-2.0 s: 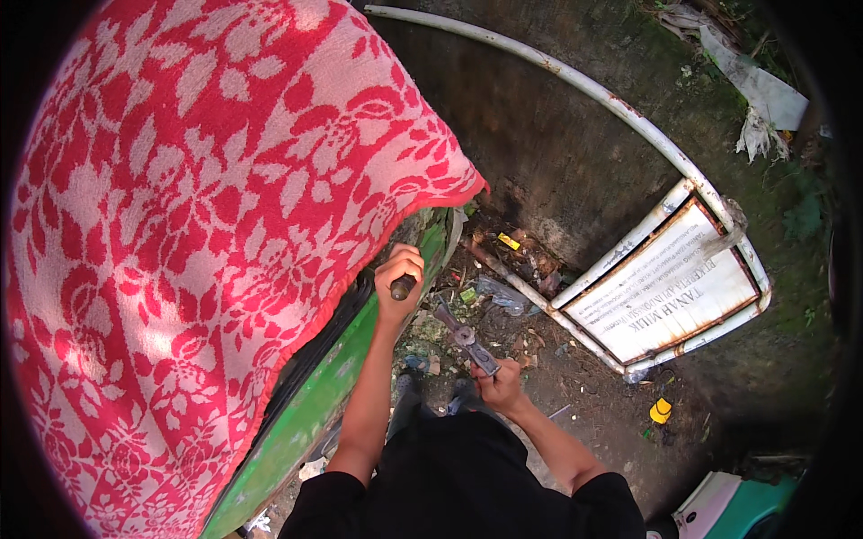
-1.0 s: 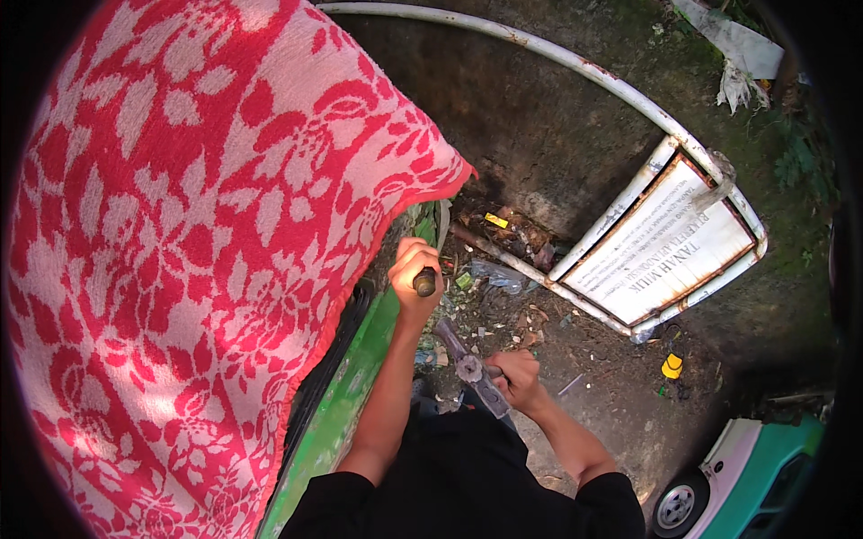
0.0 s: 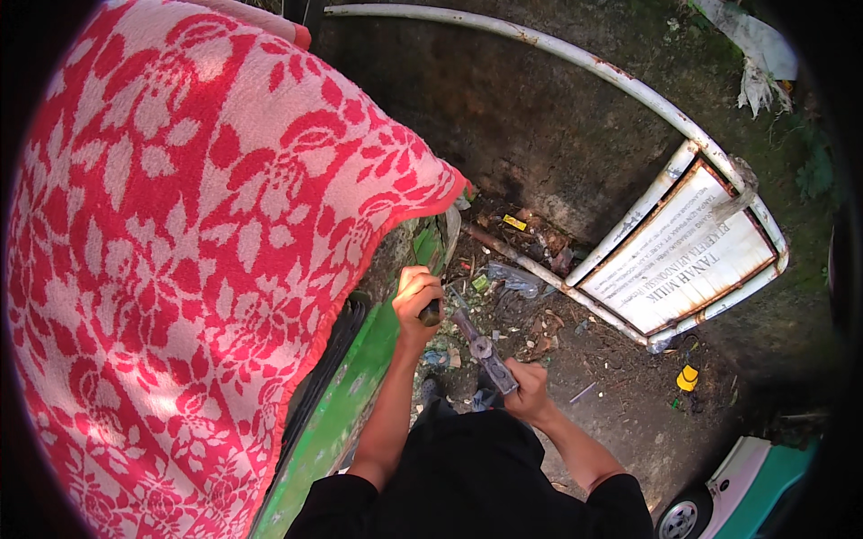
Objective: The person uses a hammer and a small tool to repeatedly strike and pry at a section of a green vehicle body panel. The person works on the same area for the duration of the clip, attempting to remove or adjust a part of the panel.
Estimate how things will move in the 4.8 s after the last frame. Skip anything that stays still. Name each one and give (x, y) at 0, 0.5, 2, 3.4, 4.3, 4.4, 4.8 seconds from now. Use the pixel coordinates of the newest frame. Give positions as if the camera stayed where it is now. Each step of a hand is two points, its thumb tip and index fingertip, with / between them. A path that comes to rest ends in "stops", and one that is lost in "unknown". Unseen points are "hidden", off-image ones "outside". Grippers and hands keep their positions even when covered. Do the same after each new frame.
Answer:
metal hammer with dark handle: (485, 353) (479, 388) (529, 388) (503, 327) (484, 339) (471, 365) (440, 430)
chisel with dark round handle: (429, 307) (429, 299) (445, 295) (423, 299) (416, 313) (410, 311) (402, 304)
left hand: (446, 299)/(438, 295) (440, 285)/(438, 284) (457, 288)/(453, 282) (437, 300)/(439, 288) (429, 312)/(422, 299) (425, 309)/(418, 298) (417, 298)/(410, 294)
right hand: (493, 375)/(503, 379) (485, 375)/(495, 364) (525, 390)/(523, 375) (513, 359)/(518, 368) (501, 370)/(506, 370) (492, 382)/(503, 373) (469, 417)/(488, 393)

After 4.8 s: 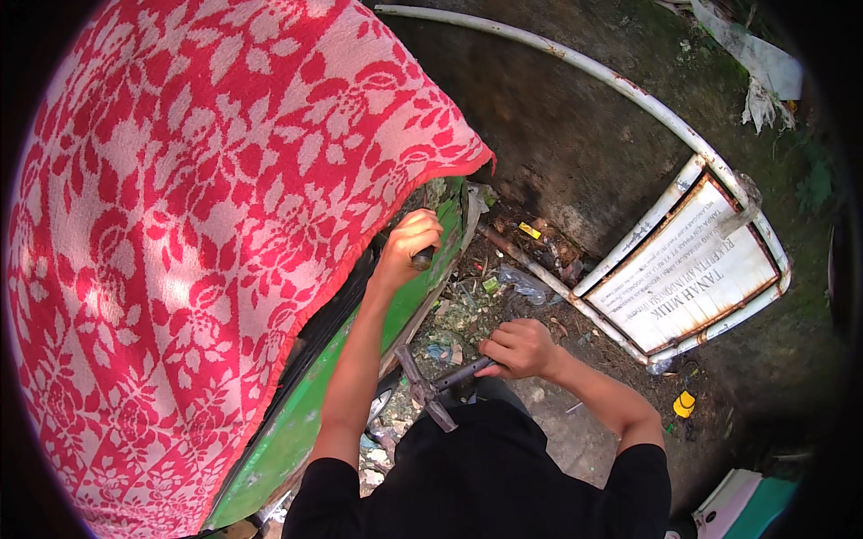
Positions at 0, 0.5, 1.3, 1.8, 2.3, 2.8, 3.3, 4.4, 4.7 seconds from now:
metal hammer with dark handle: (442, 384) (435, 351) (454, 342) (462, 367) (456, 316) (466, 389) (470, 320) (467, 345) (467, 367)
chisel with dark round handle: (422, 256) (426, 260) (426, 258) (429, 262) (433, 259) (432, 252) (435, 254) (447, 259) (447, 261)
left hand: (436, 254)/(431, 247) (440, 255)/(435, 248) (444, 251)/(439, 245) (443, 252)/(439, 249) (445, 247)/(441, 245) (445, 240)/(441, 240) (447, 242)/(443, 240) (457, 250)/(454, 244) (460, 253)/(454, 247)
right hand: (473, 373)/(493, 351) (463, 358)/(487, 344) (483, 344)/(508, 331) (491, 363)/(511, 337) (491, 332)/(517, 315) (495, 358)/(522, 332) (501, 334)/(525, 321) (498, 347)/(523, 328) (498, 357)/(519, 332)

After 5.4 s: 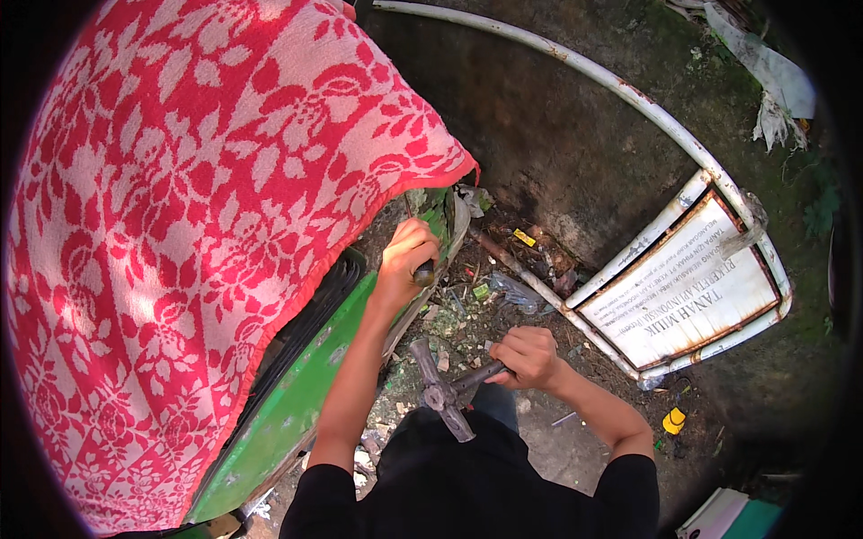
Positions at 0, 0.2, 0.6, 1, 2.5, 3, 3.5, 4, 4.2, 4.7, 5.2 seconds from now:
metal hammer with dark handle: (453, 389) (449, 320) (447, 332) (462, 378) (449, 369) (435, 310) (434, 369) (444, 345) (441, 343) (440, 335) (464, 351)
chisel with dark round handle: (423, 271) (426, 270) (420, 267) (423, 272) (411, 262) (409, 257) (414, 254) (400, 266) (407, 267) (417, 262) (421, 260)
left hand: (437, 267)/(430, 260) (441, 270)/(435, 263) (436, 265)/(430, 256) (434, 264)/(431, 260) (428, 257)/(422, 250) (424, 257)/(419, 252) (426, 253)/(423, 248) (415, 259)/(411, 256) (421, 261)/(416, 255) (431, 259)/(423, 253) (431, 254)/(427, 249)
right hand: (477, 376)/(500, 354) (479, 354)/(500, 334) (476, 346)/(500, 330) (483, 373)/(504, 350) (473, 372)/(496, 347) (468, 359)/(490, 336) (458, 370)/(485, 352) (460, 366)/(478, 358) (453, 368)/(470, 364) (453, 356)/(473, 349) (465, 361)/(476, 351)

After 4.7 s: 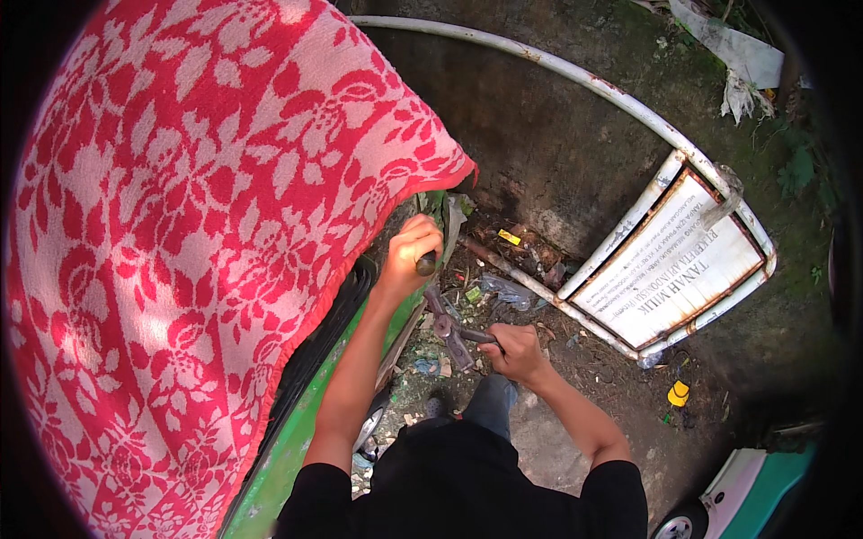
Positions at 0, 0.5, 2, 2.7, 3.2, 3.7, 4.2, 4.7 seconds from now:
metal hammer with dark handle: (457, 330) (486, 340) (467, 356) (468, 321) (482, 337) (485, 337) (472, 325) (490, 394)
chisel with dark round handle: (426, 261) (431, 259) (429, 265) (440, 264) (439, 267) (442, 271) (445, 265) (433, 263)
left hand: (439, 257)/(433, 252) (438, 252)/(436, 248) (443, 256)/(440, 251) (454, 257)/(448, 249) (453, 261)/(449, 253) (456, 266)/(449, 256) (457, 259)/(451, 251) (446, 254)/(441, 249)
right hand: (474, 347)/(490, 339) (490, 348)/(495, 339) (486, 365)/(501, 345) (495, 328)/(513, 314) (503, 342)/(515, 323) (503, 342)/(516, 323) (502, 341)/(518, 320) (505, 374)/(518, 346)

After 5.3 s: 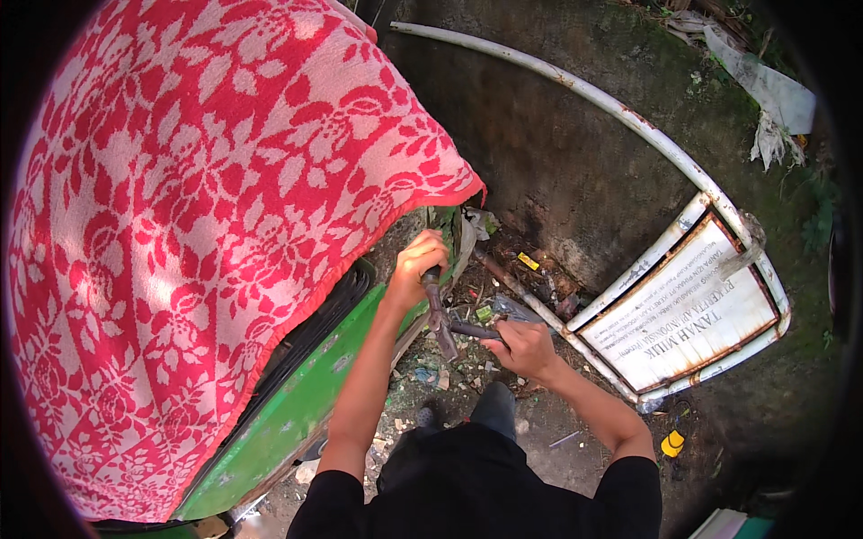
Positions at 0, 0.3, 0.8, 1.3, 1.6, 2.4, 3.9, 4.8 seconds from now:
metal hammer with dark handle: (454, 326) (447, 330) (479, 333) (503, 339) (514, 325) (522, 316) (520, 328) (556, 411)
chisel with dark round handle: (430, 274) (426, 264) (427, 286) (396, 284) (381, 268) (432, 281) (464, 267) (457, 261)
left hand: (440, 269)/(436, 263) (437, 261)/(433, 258) (439, 282)/(437, 275) (421, 274)/(406, 269) (410, 253)/(398, 262) (448, 290)/(461, 268) (471, 265)/(468, 256) (462, 266)/(460, 252)
right hand: (477, 343)/(500, 334) (469, 348)/(495, 340) (486, 358)/(492, 366) (498, 358)/(486, 376) (509, 344)/(494, 365) (516, 338)/(502, 360) (509, 355)/(490, 373) (505, 392)/(490, 381)

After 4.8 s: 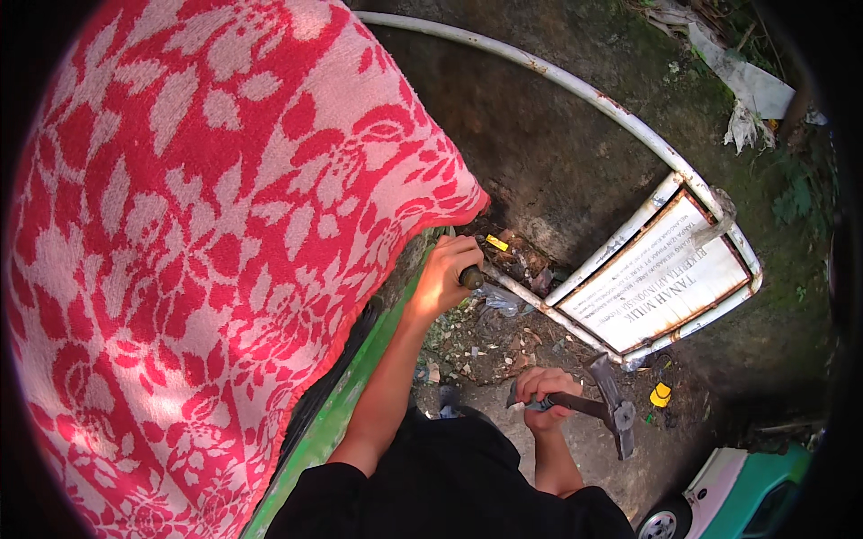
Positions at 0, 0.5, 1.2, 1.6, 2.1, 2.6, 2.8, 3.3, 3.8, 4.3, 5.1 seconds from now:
metal hammer with dark handle: (597, 408) (556, 324) (551, 322) (528, 360) (573, 362) (559, 345) (554, 387) (533, 405) (479, 350) (530, 356) (529, 363)
chisel with dark round handle: (469, 275) (486, 283) (482, 285) (470, 281) (480, 281) (475, 285) (468, 285) (458, 292) (453, 293) (472, 292) (467, 282)
left hand: (473, 278)/(473, 266) (483, 280)/(487, 273) (484, 284)/(484, 273) (473, 281)/(473, 269) (483, 282)/(485, 272) (479, 284)/(478, 275) (476, 287)/(473, 275) (470, 290)/(466, 282) (463, 290)/(461, 281) (479, 293)/(477, 281) (472, 285)/(473, 276)
right hand: (555, 402)/(528, 390) (542, 351)/(518, 366) (540, 349)/(517, 367) (520, 378)/(516, 376) (552, 381)/(529, 377) (541, 369)/(522, 374) (522, 383)/(516, 381) (508, 376)/(510, 376) (489, 364)/(499, 366) (510, 379)/(509, 377) (518, 373)/(511, 372)

